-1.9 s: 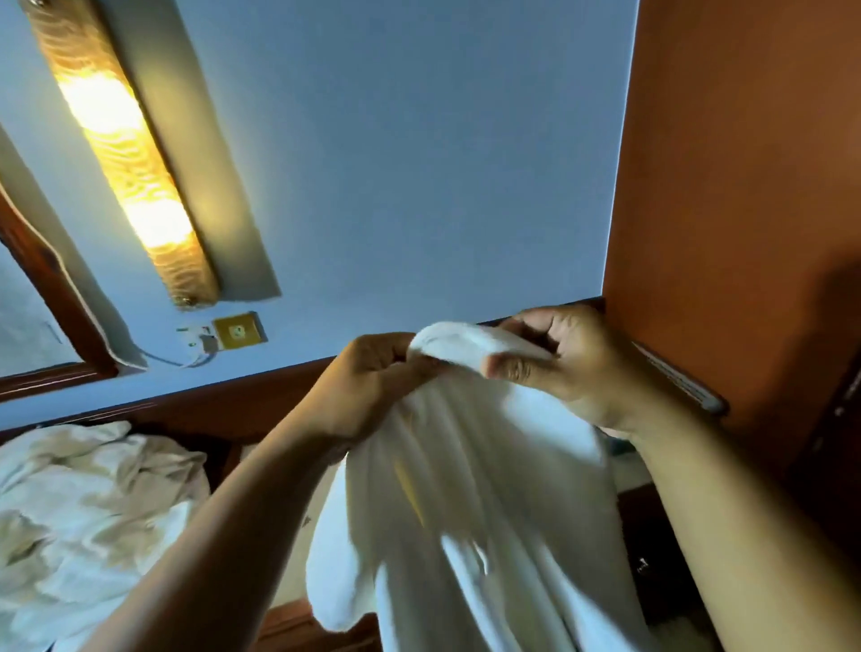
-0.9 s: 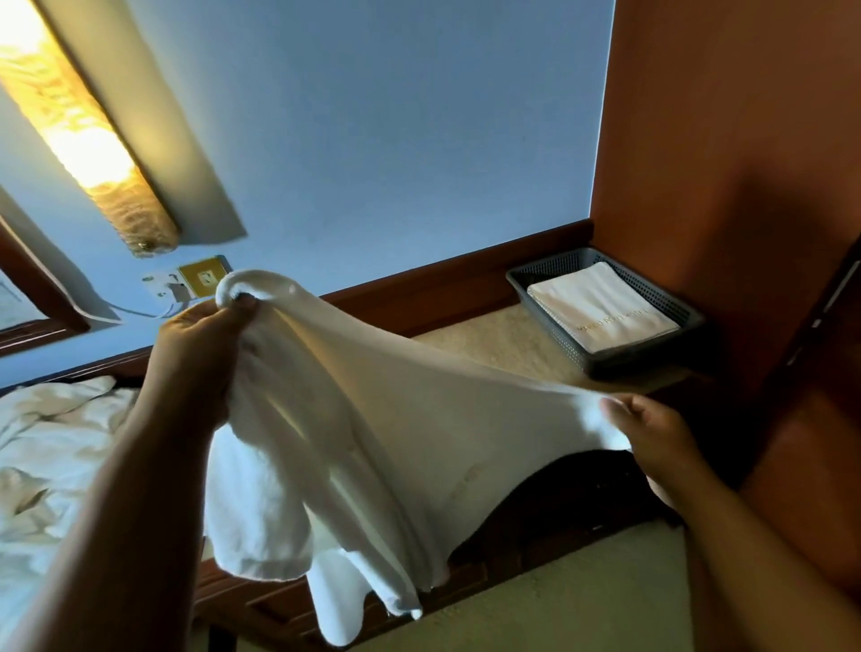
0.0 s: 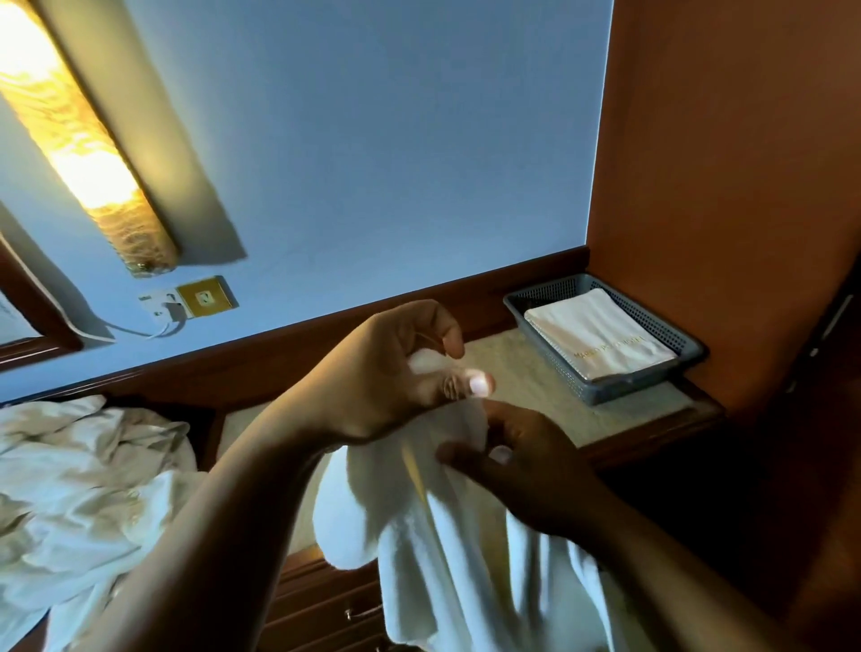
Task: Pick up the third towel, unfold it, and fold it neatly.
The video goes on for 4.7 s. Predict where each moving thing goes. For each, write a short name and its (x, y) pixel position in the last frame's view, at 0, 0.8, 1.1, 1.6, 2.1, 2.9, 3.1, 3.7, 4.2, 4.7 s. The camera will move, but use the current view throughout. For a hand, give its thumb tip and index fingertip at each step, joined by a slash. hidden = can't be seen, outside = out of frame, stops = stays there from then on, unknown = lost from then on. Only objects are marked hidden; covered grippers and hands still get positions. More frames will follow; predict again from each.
white hotel towel: (444, 538) (518, 499) (482, 531) (472, 510) (443, 540) (500, 509) (503, 515) (499, 540) (507, 559) (504, 580)
left hand: (495, 388)/(459, 360) (355, 370)/(376, 370) (389, 371)/(403, 381) (419, 395)/(420, 401) (380, 349)/(386, 361) (472, 374)/(480, 373) (471, 390)/(499, 389) (466, 411)/(503, 423) (502, 424)/(515, 443) (499, 459)/(487, 428)
right hand: (436, 452)/(440, 420) (572, 400)/(568, 398) (547, 444)/(554, 401) (510, 418)/(500, 424) (535, 447)/(534, 414) (507, 416)/(509, 406) (494, 368)/(500, 362) (486, 403)/(496, 403) (512, 411)/(498, 403) (515, 404)/(523, 404)

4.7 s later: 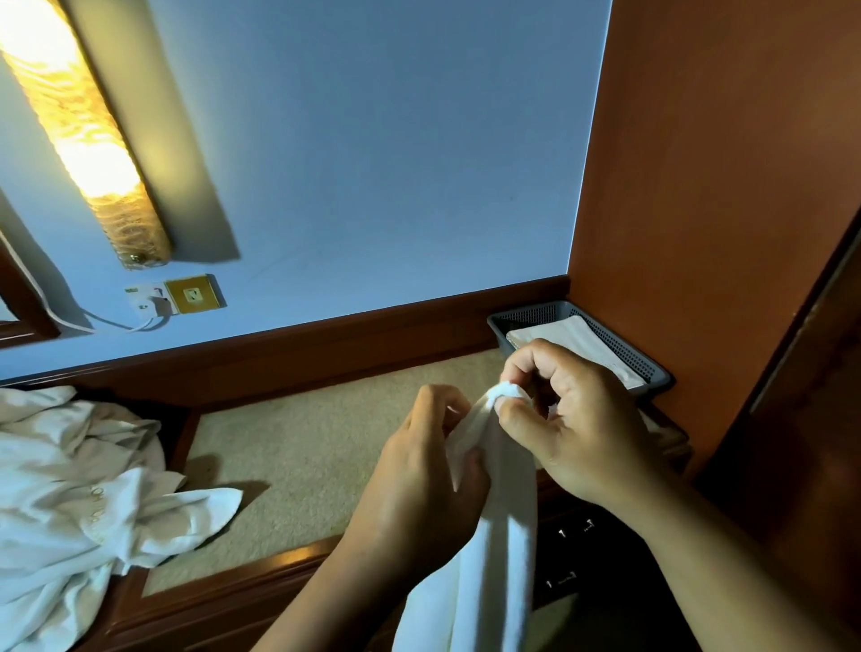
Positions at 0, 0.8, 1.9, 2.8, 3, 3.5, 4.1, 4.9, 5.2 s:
white hotel towel: (484, 558) (464, 559) (373, 624) (340, 624) (359, 612) (427, 603) (434, 627) outside outside
left hand: (483, 453)/(475, 422) (439, 520)/(423, 548) (98, 631)/(102, 635) (346, 481)/(351, 512) (353, 460)/(382, 498) (389, 482)/(405, 487) (216, 526)/(208, 543) (382, 515)/(379, 517) (265, 467)/(282, 488)
right hand: (503, 398)/(510, 399) (501, 393)/(486, 396) (586, 437)/(587, 440) (375, 538)/(365, 497) (388, 512)/(369, 511) (465, 473)/(452, 472) (632, 476)/(628, 483) (402, 550)/(387, 548) (473, 500)/(480, 507)

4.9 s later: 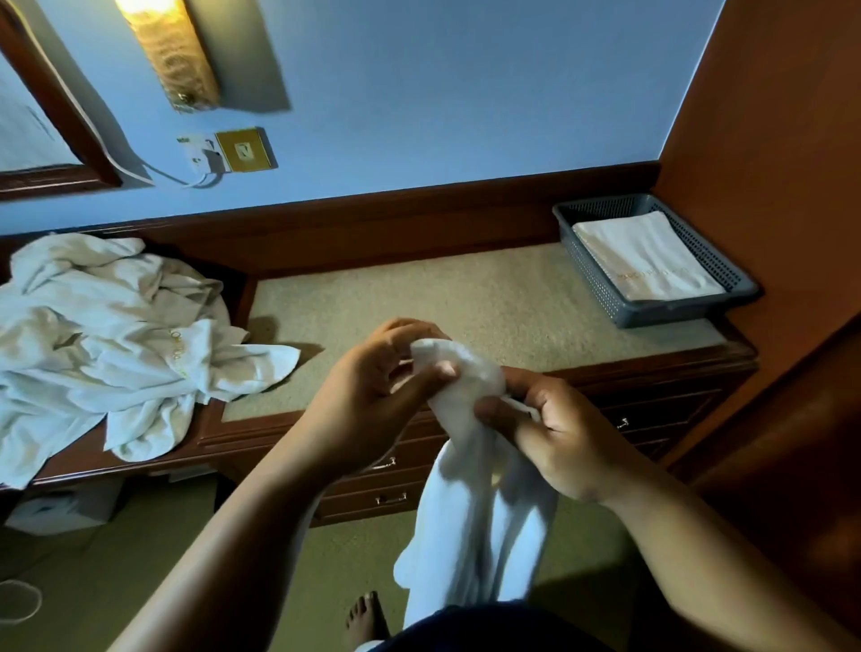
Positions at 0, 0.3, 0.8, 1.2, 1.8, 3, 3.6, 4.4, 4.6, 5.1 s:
white hotel towel: (471, 504) (438, 545) (426, 461) (469, 464) (474, 496) (485, 505) (489, 509) (360, 452) (332, 449) (363, 460)
left hand: (457, 365)/(451, 369) (338, 308)/(354, 329) (365, 316)/(383, 328) (446, 353)/(474, 357) (391, 315)/(405, 333) (472, 399)/(429, 393) (481, 448)/(475, 465) (183, 538)/(171, 545) (114, 496)/(111, 507) (130, 465)/(101, 486)
right hand: (473, 401)/(456, 398) (539, 372)/(546, 379) (541, 421)/(517, 407) (480, 360)/(475, 346) (527, 392)/(527, 393) (486, 379)/(486, 375) (478, 362)/(483, 360) (520, 277)/(523, 276) (528, 287)/(531, 286) (588, 374)/(590, 374)

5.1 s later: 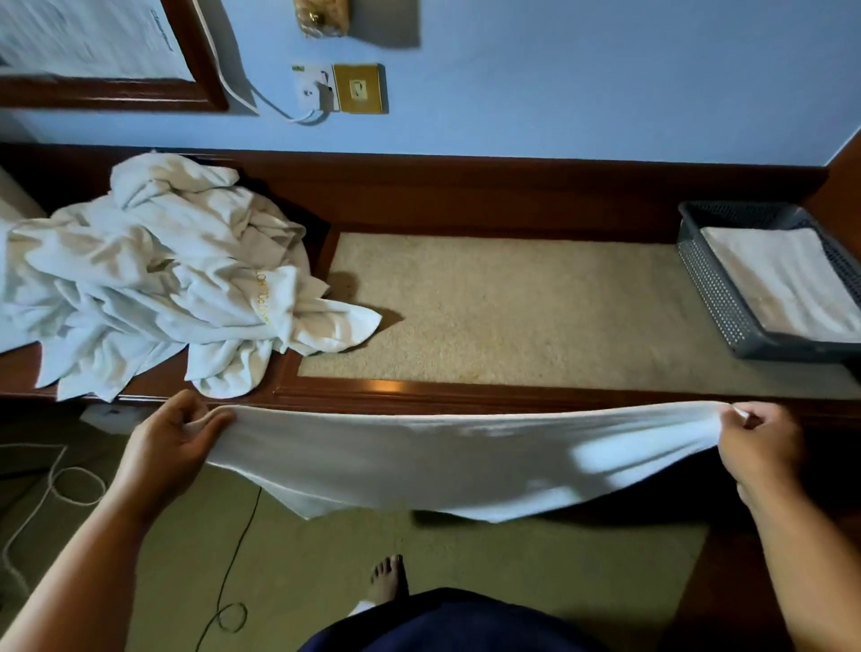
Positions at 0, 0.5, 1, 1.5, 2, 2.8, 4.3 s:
white hotel towel: (464, 460) (526, 553) (678, 603) (685, 574) (507, 503) (300, 534) (544, 522)
left hand: (229, 415)/(202, 433) (436, 482)/(414, 504) (711, 467)/(752, 460) (638, 515)/(649, 493) (509, 405)/(501, 454) (305, 475)/(306, 449) (260, 492)/(271, 472)
right hand: (731, 415)/(730, 414) (669, 455)/(663, 450) (709, 519)/(693, 493) (701, 491)/(675, 499) (594, 407)/(595, 387) (344, 424)/(343, 436) (809, 451)/(799, 452)

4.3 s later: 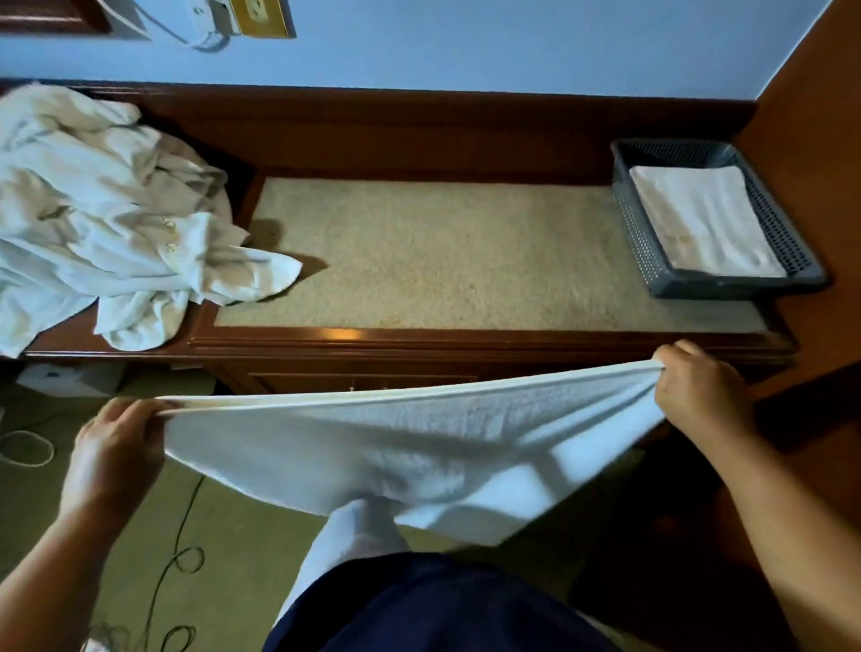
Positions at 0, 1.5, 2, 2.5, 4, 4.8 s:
white hotel towel: (424, 450) (439, 290) (432, 310) (429, 291) (422, 277) (434, 284)
left hand: (149, 434)/(160, 415) (304, 116)/(301, 115) (339, 190)/(320, 164) (409, 337)/(426, 304) (491, 352)/(510, 327) (491, 355)/(510, 329)
right hand: (671, 376)/(668, 378) (585, 126)/(583, 126) (547, 189)/(555, 177) (582, 350)/(600, 342) (603, 382)/(603, 380) (617, 421)/(611, 412)

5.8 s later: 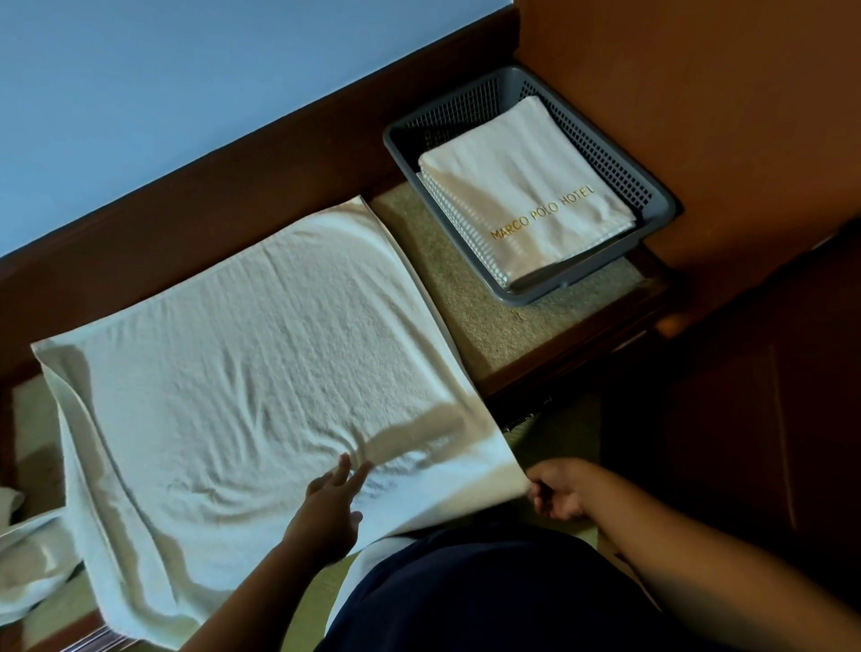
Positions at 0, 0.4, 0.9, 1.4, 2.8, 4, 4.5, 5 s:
white hotel towel: (280, 410) (271, 402) (271, 402) (271, 402) (273, 389) (332, 363) (326, 369) (331, 373)
left hand: (358, 511)/(368, 455) (355, 512)/(362, 459) (228, 598)/(211, 544) outside outside (348, 617)/(352, 608) (334, 628)/(341, 608) (254, 631)/(240, 606)
right hand: (529, 489)/(518, 488) (569, 470)/(560, 467) (385, 463)/(375, 462) (185, 557)/(183, 562) (52, 380)/(62, 383) (341, 521)/(350, 525) (334, 563)/(334, 559) (326, 590)/(350, 607)

